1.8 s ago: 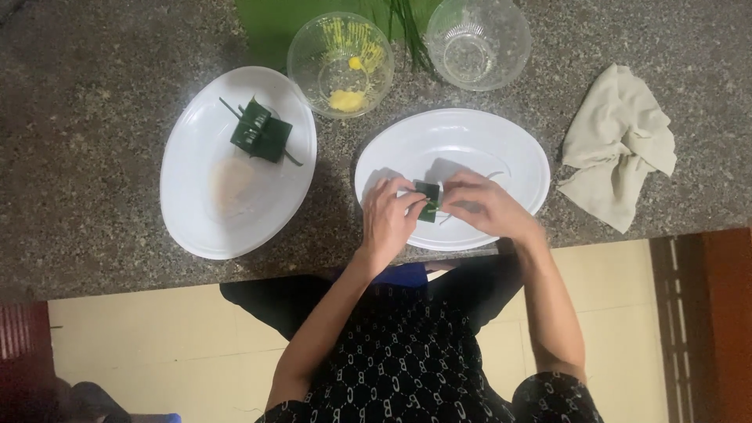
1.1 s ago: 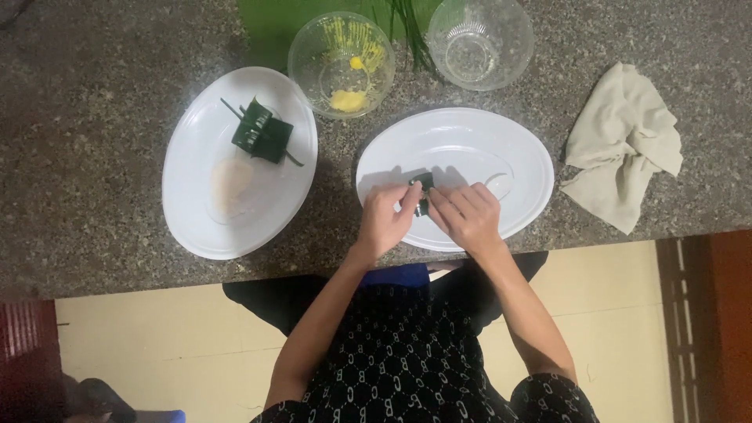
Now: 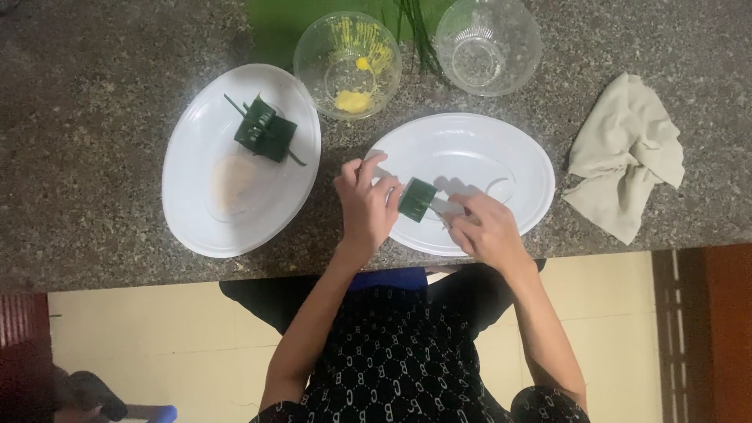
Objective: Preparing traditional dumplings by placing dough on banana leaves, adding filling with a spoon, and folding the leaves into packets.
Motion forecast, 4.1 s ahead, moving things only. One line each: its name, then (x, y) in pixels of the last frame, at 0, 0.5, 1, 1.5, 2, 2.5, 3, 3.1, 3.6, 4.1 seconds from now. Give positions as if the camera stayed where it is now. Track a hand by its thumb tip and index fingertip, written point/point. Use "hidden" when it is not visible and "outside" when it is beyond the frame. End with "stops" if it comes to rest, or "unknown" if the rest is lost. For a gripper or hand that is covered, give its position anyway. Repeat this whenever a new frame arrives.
folded banana leaf packet: (417, 200) (414, 199) (289, 136) (243, 105) (238, 112) (238, 121) stops
left hand: (399, 186)/(395, 186) (391, 182)/(388, 184) (265, 110)/(254, 118) (200, 79)/(203, 90) (192, 93)/(198, 101) (191, 46)/(193, 54) (303, 71)/(287, 27) (304, 65)/(283, 26) outside outside
right hand: (448, 219)/(459, 227) (437, 224)/(450, 232) (311, 161)/(328, 169) (250, 130)/(254, 137) (250, 135)/(258, 143) (277, 183)/(287, 147) (459, 252)/(490, 230) (459, 250)/(489, 226) (468, 253)/(498, 228) (473, 244)/(495, 221)

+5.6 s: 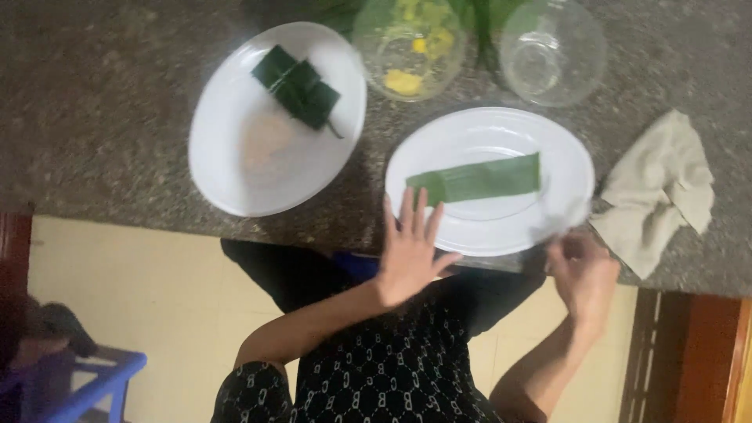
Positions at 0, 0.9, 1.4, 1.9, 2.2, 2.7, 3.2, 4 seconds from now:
white plastic spoon: (570, 223) (334, 174) (312, 140) (320, 142) (321, 149) (319, 152) (318, 153) (298, 156)
white oval plate: (277, 119) (282, 116) (296, 123) (307, 121) stops
left hand: (465, 258)/(444, 199) (191, 162)/(163, 161) (261, 203)/(252, 220) (287, 206)/(291, 199) (286, 203)/(291, 202) (289, 204)/(296, 204) (289, 202)/(300, 207) (295, 207)/(300, 211)
right hand: (555, 238)/(560, 240) (337, 180)/(335, 179) (325, 155)/(325, 147) (330, 158)/(331, 154) (332, 158)/(332, 157) (331, 161)/(330, 159) (332, 161)/(328, 157) (317, 163)/(309, 159)

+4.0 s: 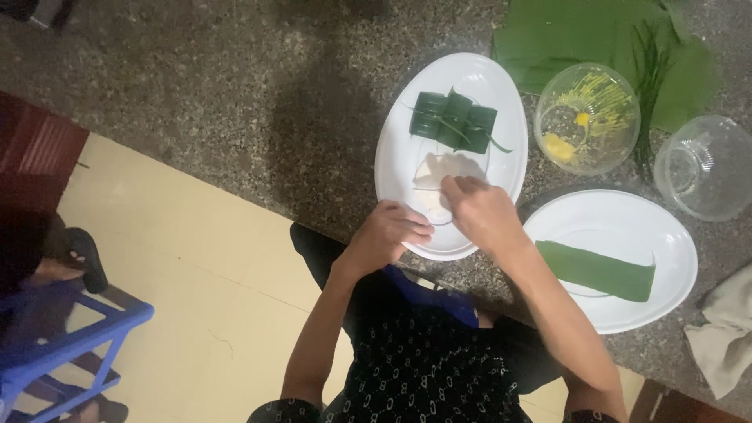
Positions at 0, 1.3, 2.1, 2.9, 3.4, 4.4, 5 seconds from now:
banana leaf strip: (593, 270) (593, 270) (593, 270) (593, 270) (593, 270) (593, 270) (613, 268)
white plastic spoon: (430, 186) (445, 194) (470, 219) (452, 212) (449, 209) (559, 243) (581, 269)
small piece of white dough: hidden (445, 211) (445, 211) (445, 212) (447, 212) (573, 249) (596, 271)
left hand: (422, 237)/(428, 242) (425, 246)/(433, 237) (461, 239)/(419, 190) (446, 222)/(429, 190) (447, 219)/(429, 200) (558, 250)/(550, 236) (569, 304)/(575, 251)
right hand: (454, 201)/(447, 194) (466, 202)/(470, 207) (483, 229)/(487, 222) (462, 212)/(463, 218) (466, 220)/(464, 206) (578, 247)/(578, 253) (592, 276)/(596, 284)

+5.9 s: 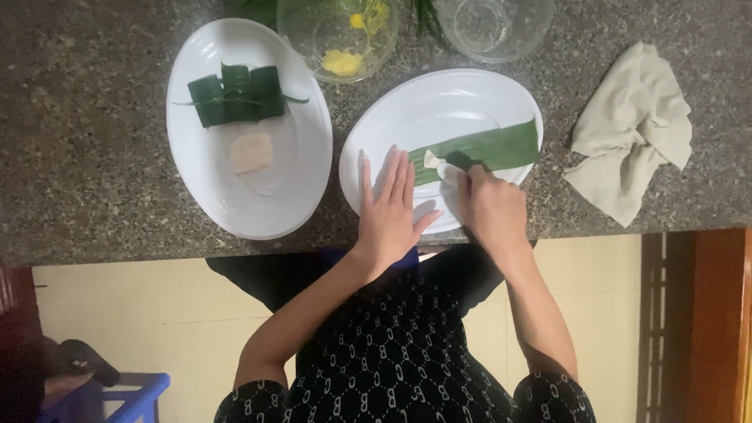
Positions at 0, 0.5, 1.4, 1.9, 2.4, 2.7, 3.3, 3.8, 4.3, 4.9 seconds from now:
banana leaf strip: (472, 153) (469, 154) (459, 164) (466, 163) (467, 158) (467, 166) (445, 183) (436, 193) (433, 204) (425, 203)
white plastic spoon: (449, 174) (448, 181) (455, 150) (451, 154) (447, 160) (456, 147) (455, 130) (468, 167) (481, 174) (478, 170)
small piece of white dough: (431, 159) (431, 159) (431, 159) (431, 159) (429, 166) (437, 176) (435, 163) (434, 183) (435, 189) (431, 184)
left hand: (445, 212)/(413, 164) (436, 212)/(417, 164) (432, 211)/(417, 165) (427, 192)/(416, 158) (423, 188)/(404, 147) (421, 183)/(414, 164) (431, 152)/(421, 136) (442, 195)/(419, 214) (438, 194)/(423, 215) (436, 192)/(426, 209)
right hand: (464, 179)/(473, 188) (461, 186)/(471, 193) (474, 145)/(480, 148) (462, 148)/(471, 157) (436, 164)/(467, 161) (430, 153)/(453, 150) (424, 157)/(444, 154) (441, 172)/(463, 185) (446, 184)/(462, 204) (438, 189)/(445, 192)

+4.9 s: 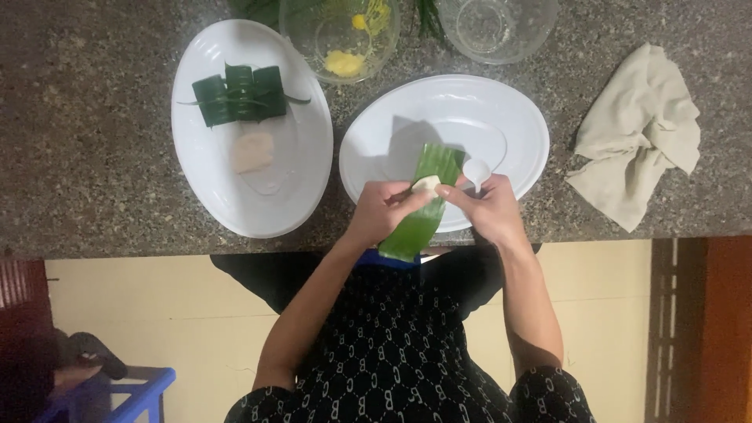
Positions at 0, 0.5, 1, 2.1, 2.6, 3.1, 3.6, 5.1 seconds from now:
banana leaf strip: (423, 204) (420, 208) (418, 207) (417, 207) (420, 210) (425, 212) (427, 215) (435, 188)
white plastic spoon: (476, 173) (465, 179) (461, 182) (451, 183) (458, 184) (463, 173) (465, 175) (455, 155)
small piece of white dough: (427, 186) (425, 197) (424, 193) (419, 192) (423, 201) (432, 203) (431, 202) (436, 165)
left hand: (434, 194)/(424, 211) (442, 217)/(432, 206) (415, 190)/(418, 197) (431, 206)/(420, 207) (422, 212)/(416, 211) (433, 197)/(426, 198) (433, 194)/(421, 219) (430, 118)/(458, 142)
right hand: (436, 191)/(443, 194) (427, 193)/(432, 197) (415, 194)/(435, 205) (417, 189)/(432, 206) (420, 187)/(438, 211) (430, 189)/(446, 200) (436, 191)/(450, 207) (424, 176)/(430, 133)

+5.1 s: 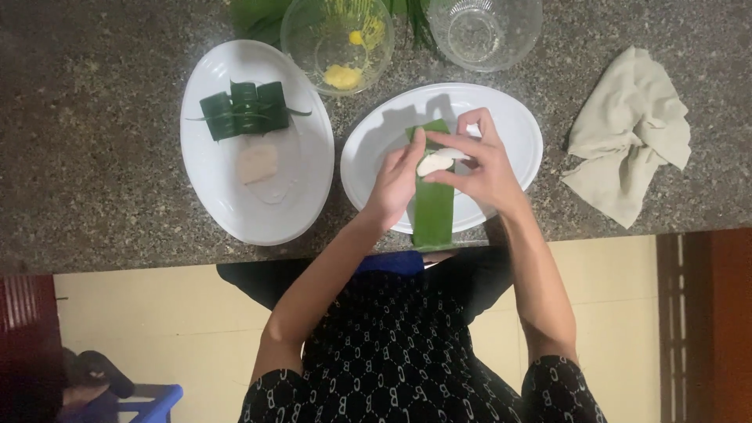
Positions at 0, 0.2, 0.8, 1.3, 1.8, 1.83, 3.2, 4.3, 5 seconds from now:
banana leaf strip: (434, 187) (436, 180) (442, 181) (444, 182) (442, 175) (441, 175) (401, 178) (410, 183) (407, 189)
white plastic spoon: (452, 155) (458, 165) (470, 183) (473, 179) (465, 184) (466, 182) (479, 152) (439, 181) (424, 199)
left hand: (427, 120)/(455, 142) (419, 111)/(451, 135) (424, 116)/(449, 134) (433, 104)/(448, 121) (425, 111)/(433, 121) (423, 110)/(434, 121) (398, 136)/(408, 132) (407, 125)/(418, 128) (423, 119)/(415, 127)
right hand: (423, 177)/(427, 135) (427, 162)/(428, 144) (433, 165)/(431, 163) (440, 162)/(447, 136) (440, 163)/(446, 156) (441, 162)/(447, 155) (487, 158)/(472, 143) (419, 197)/(416, 151) (402, 230)/(397, 176)

